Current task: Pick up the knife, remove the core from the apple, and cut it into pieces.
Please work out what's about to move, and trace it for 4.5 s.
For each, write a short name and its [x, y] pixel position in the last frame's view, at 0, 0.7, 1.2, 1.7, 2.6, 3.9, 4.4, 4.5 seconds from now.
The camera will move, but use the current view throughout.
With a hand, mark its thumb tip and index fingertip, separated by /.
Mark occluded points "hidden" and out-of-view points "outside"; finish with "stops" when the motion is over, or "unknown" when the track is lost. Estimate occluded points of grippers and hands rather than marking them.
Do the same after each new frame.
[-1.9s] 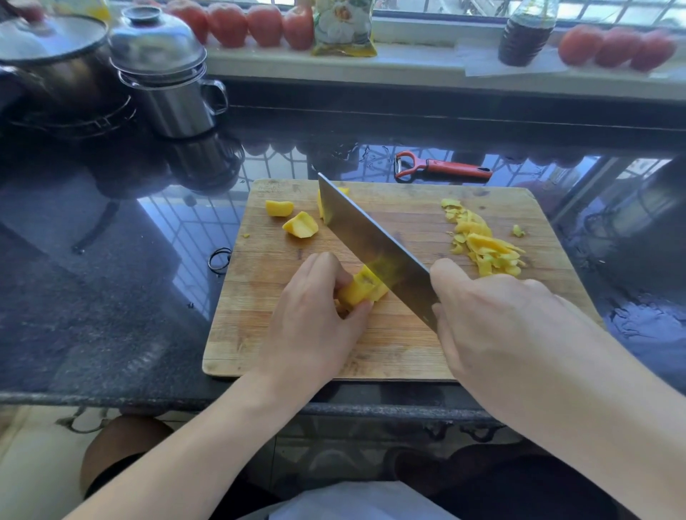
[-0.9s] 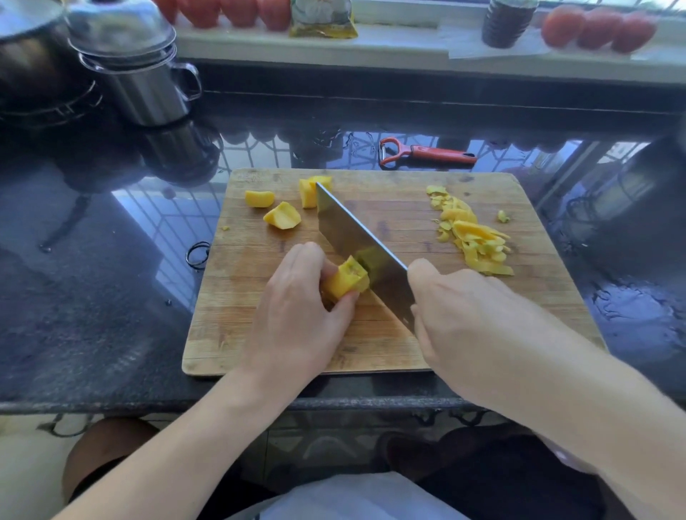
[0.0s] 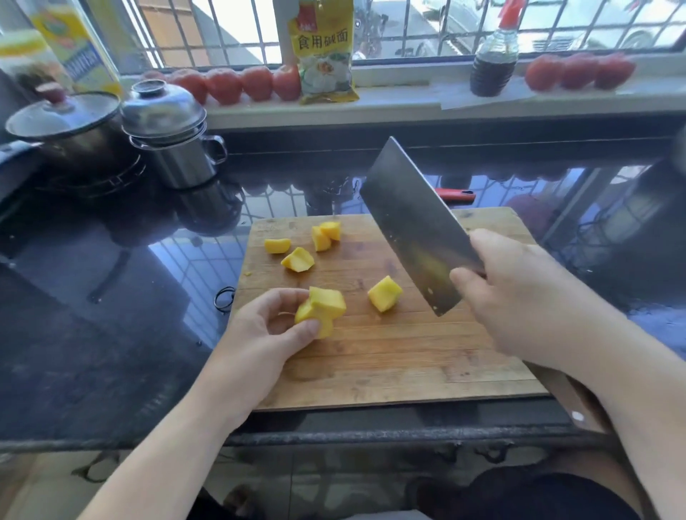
cleaver with wooden handle: [423, 231] [461, 222] [430, 229] [462, 232] [409, 250] hidden [359, 278] [357, 280]
peeled apple piece with core: [320, 310] [386, 331] [386, 331] [387, 312] [365, 310] [353, 309] stops
peeled apple chunk: [384, 294] [375, 278] [275, 278] [269, 284] stops
left hand: [322, 321]/[320, 297] [373, 279]/[384, 263] [280, 289]/[276, 249] [370, 323]/[412, 309] [355, 299]/[351, 309] [361, 322]/[343, 319] stops
right hand: [455, 265]/[476, 282] [493, 257]/[512, 275] [466, 260]/[480, 277] [493, 262]/[508, 282] [445, 281]/[460, 297] unknown

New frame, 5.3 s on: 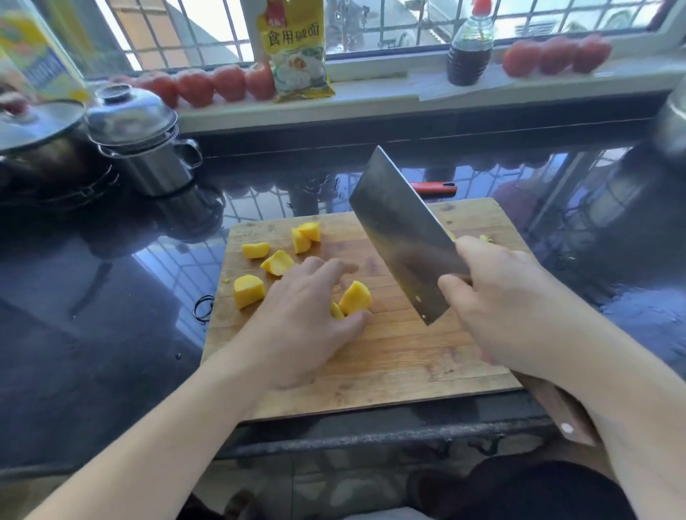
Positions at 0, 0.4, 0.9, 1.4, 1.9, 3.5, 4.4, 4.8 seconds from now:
cleaver with wooden handle: [409, 238] [420, 244] [417, 245] [416, 250] [395, 266] [381, 282] [381, 269] [362, 289]
peeled apple piece with core: [336, 311] [336, 311] [336, 311] [348, 316] [372, 303] [369, 311] [358, 311] [355, 315]
peeled apple chunk: [355, 298] [347, 281] [296, 279] [301, 282] stops
left hand: [371, 309]/[359, 259] [356, 285]/[359, 270] [293, 281]/[316, 270] [359, 323]/[348, 307] [376, 308]/[362, 293] [376, 319]/[365, 310] [348, 297]/[342, 320] [347, 299]/[336, 329]
right hand: [447, 270]/[466, 286] [458, 276]/[483, 294] [456, 276]/[480, 296] [453, 282]/[477, 302] [433, 300]/[450, 317] [416, 326]/[420, 334] [420, 305]/[441, 321] [407, 337]/[409, 337]

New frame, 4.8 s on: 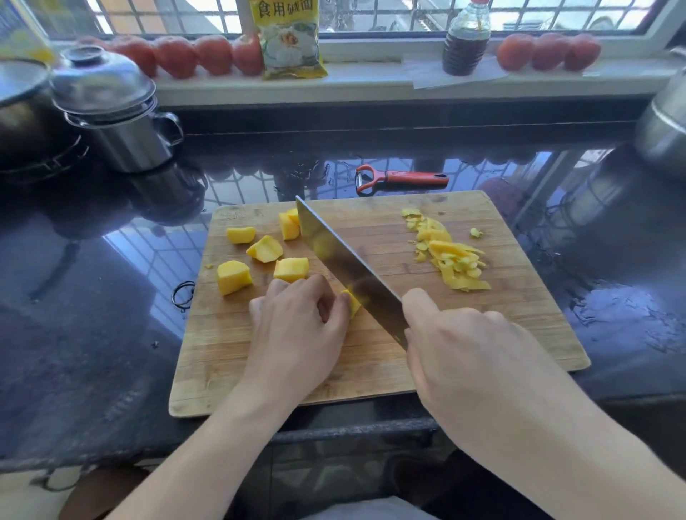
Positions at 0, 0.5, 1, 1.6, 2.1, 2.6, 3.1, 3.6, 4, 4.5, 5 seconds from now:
cleaver with wooden handle: [359, 277] [354, 270] [350, 264] [434, 223] [458, 217] [433, 230] [422, 238] [422, 250] [540, 199] [538, 198] [478, 188]
peeled apple piece with core: [349, 303] [353, 292] [351, 295] [343, 299] [350, 311] [350, 311] [364, 320] [368, 309] [451, 255] stops
small apple slice: hidden hidden hidden [380, 282] [393, 286] [337, 241] stops
left hand: [339, 287]/[327, 318] [340, 281]/[338, 306] [339, 284]/[333, 308] [363, 279]/[359, 269] [405, 296]/[407, 287] [336, 265]/[329, 271] [353, 329]/[372, 306] [371, 313]/[365, 302] [457, 255]/[446, 243] [320, 256]/[328, 260] [315, 290]/[329, 285]

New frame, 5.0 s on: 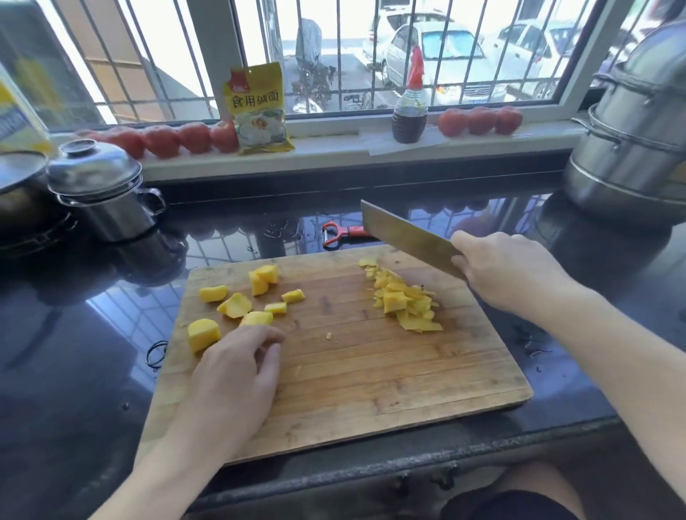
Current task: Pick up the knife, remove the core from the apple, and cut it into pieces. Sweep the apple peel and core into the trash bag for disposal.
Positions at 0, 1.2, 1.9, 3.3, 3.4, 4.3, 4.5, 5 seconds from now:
cleaver with wooden handle: [418, 240] [417, 287] [409, 272] [409, 282] [408, 286] [449, 317] [452, 320] [445, 317]
peeled apple piece with core: [393, 302] [393, 302] [393, 302] hidden hidden [449, 318] stops
pile of yellow apple peels: [405, 298] [405, 298] [413, 302] [444, 281] [448, 280] [451, 297] stops
left hand: [277, 340]/[288, 335] [229, 322]/[245, 312] [285, 319]/[304, 314] [449, 270]/[432, 258] [461, 266]/[446, 256] [382, 290]/[384, 297] [428, 274]/[429, 273] [366, 186]/[405, 198]
right hand: [460, 250]/[469, 256] [461, 302]/[466, 314] [477, 260]/[477, 264] [457, 340]/[441, 355] [456, 334]/[445, 352] [480, 343]/[465, 344] [479, 345]/[466, 343] [476, 344]/[459, 346]

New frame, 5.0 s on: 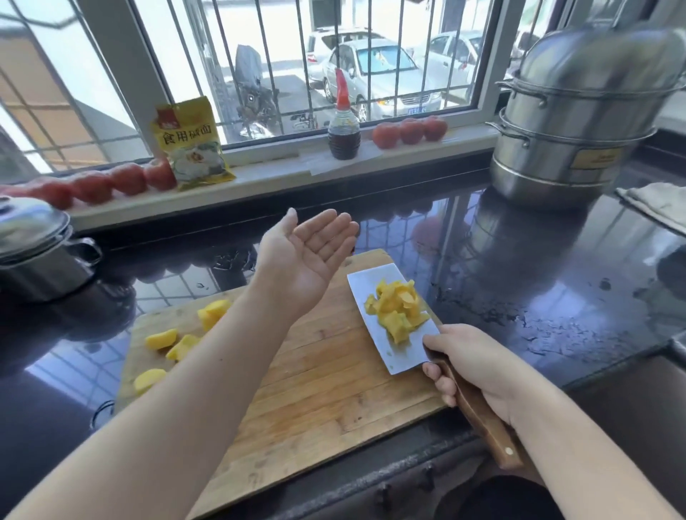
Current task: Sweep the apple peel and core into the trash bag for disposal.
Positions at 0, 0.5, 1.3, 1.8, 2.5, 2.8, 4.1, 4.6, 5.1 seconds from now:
cleaver with wooden handle: [394, 326] [394, 320] [402, 322] [403, 321] [415, 322] [418, 329] outside hidden hidden
peeled apple piece with core: [396, 327] [392, 319] [400, 323] [403, 321] [416, 322] [419, 327] hidden hidden hidden
pile of yellow apple peels: [396, 305] [393, 296] [402, 299] [405, 299] [417, 300] [420, 304] outside hidden hidden
left hand: [299, 213]/[340, 219] [230, 193]/[266, 202] [311, 292]/[317, 291] [318, 262]/[344, 237] [334, 253]/[361, 245] [353, 325]/[351, 326] outside unknown
right hand: [427, 347]/[411, 351] [422, 339]/[410, 345] [428, 339]/[419, 348] [430, 339]/[424, 348] [442, 340]/[434, 350] [445, 346]/[439, 355] outside unknown

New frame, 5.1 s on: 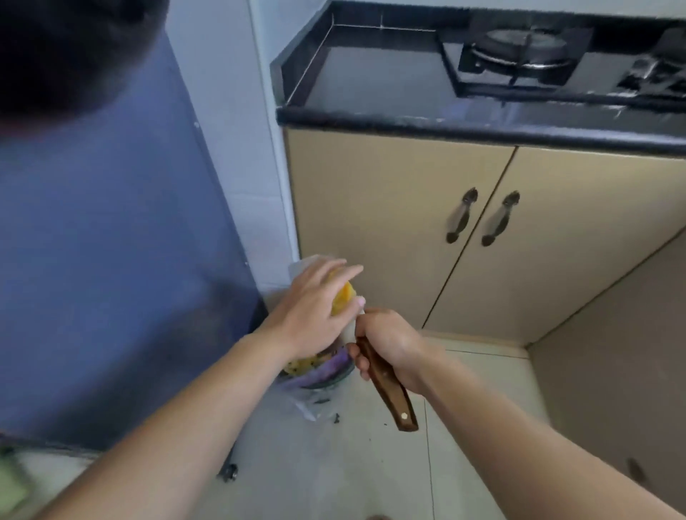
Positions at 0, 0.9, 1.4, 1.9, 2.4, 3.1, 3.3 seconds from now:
cleaver with wooden handle: [345, 316] [344, 311] [351, 317] [348, 325] [356, 322] [406, 350] [623, 440]
pile of yellow apple peels: [343, 297] [314, 324] [302, 335] stops
left hand: [361, 296]/[361, 267] [302, 311]/[305, 318] [295, 343]/[314, 318] [302, 334]/[318, 299] [289, 337]/[296, 339] [314, 365]/[306, 347] [463, 406]/[439, 390]
right hand: [361, 334]/[345, 333] [364, 327]/[359, 332] [375, 338]/[371, 345] [374, 347]/[370, 354] [380, 345]/[379, 355] [438, 377]/[437, 392] outside

